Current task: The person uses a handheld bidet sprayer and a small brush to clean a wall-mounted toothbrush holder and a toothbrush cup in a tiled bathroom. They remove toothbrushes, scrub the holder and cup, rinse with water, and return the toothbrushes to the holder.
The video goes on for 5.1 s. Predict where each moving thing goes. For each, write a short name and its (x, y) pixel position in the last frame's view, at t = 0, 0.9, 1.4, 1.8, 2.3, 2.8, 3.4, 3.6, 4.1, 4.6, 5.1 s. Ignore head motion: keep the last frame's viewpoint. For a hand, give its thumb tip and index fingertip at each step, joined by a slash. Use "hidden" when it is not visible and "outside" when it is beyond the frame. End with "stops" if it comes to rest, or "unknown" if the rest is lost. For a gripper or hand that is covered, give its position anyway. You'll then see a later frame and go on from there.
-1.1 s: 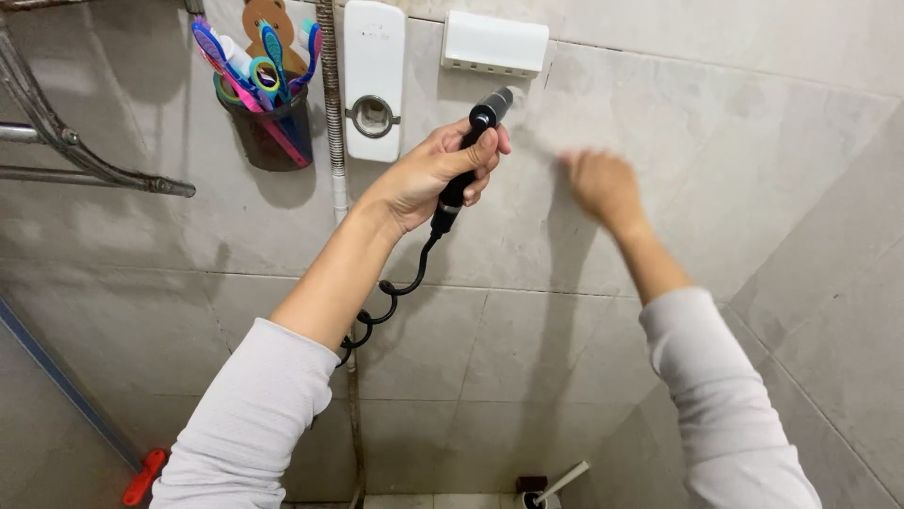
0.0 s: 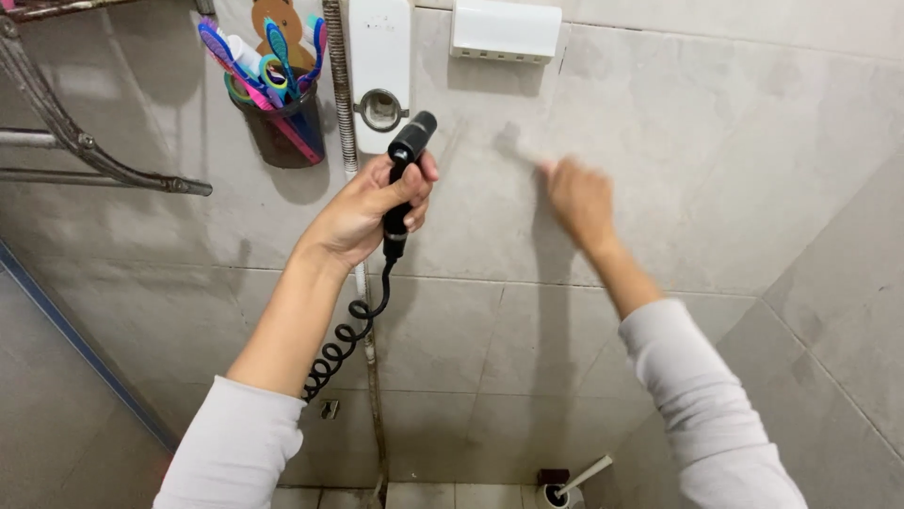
black handheld bidet sprayer: (401, 181) (403, 237) (412, 250) (414, 255) (408, 259) (420, 275) (401, 277) (388, 277) (371, 275) (360, 278) (371, 250)
small white cleaning brush: (538, 161) (489, 217) (483, 230) (489, 199) (503, 176) (529, 174) (508, 146) (451, 258) (430, 206) (438, 165) (473, 149)
left hand: (421, 163)/(433, 173) (429, 245)/(428, 240) (439, 253)/(437, 248) (440, 266)/(438, 255) (433, 272)/(433, 259) (443, 291)/(442, 278) (424, 294)/(421, 281) (413, 295)/(412, 279) (396, 292)/(395, 275) (387, 299)/(385, 280) (400, 268)/(398, 252)
right hand: (545, 168)/(566, 180) (498, 219)/(522, 225) (489, 230)/(513, 243) (493, 207)/(517, 222) (508, 184)/(532, 201) (532, 184)/(558, 200) (514, 159)/(536, 181) (458, 250)/(480, 257) (433, 205)/(459, 216) (438, 169)/(467, 183) (475, 164)/(475, 203)

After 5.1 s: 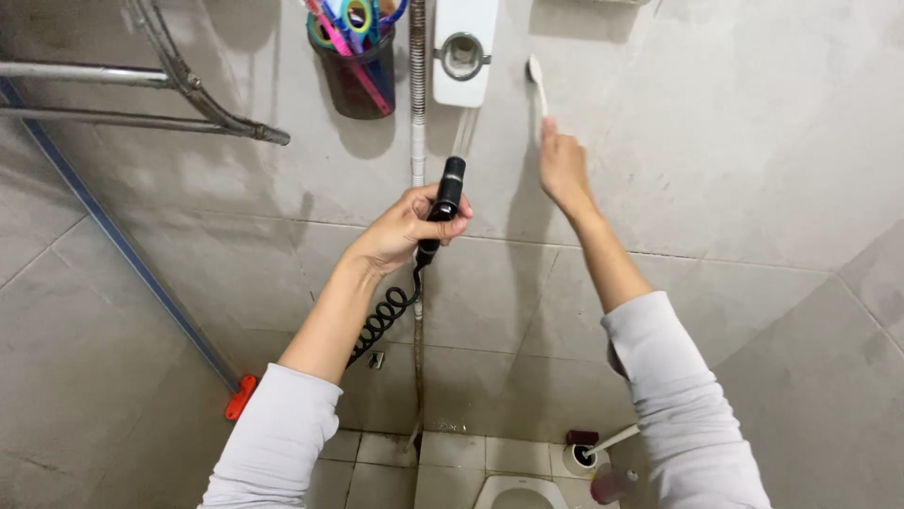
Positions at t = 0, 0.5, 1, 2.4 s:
black handheld bidet sprayer: (442, 208) (443, 175) (434, 132) (38, 125)
small white cleaning brush: (542, 105) (507, 34) (505, 60) hidden
left hand: (471, 228)/(468, 211) (473, 193)/(473, 182) (467, 142)/(468, 134) (131, 114)/(79, 127)
right hand: (544, 121)/(538, 164) (511, 49)/(503, 104) (510, 64)/(555, 87) unknown

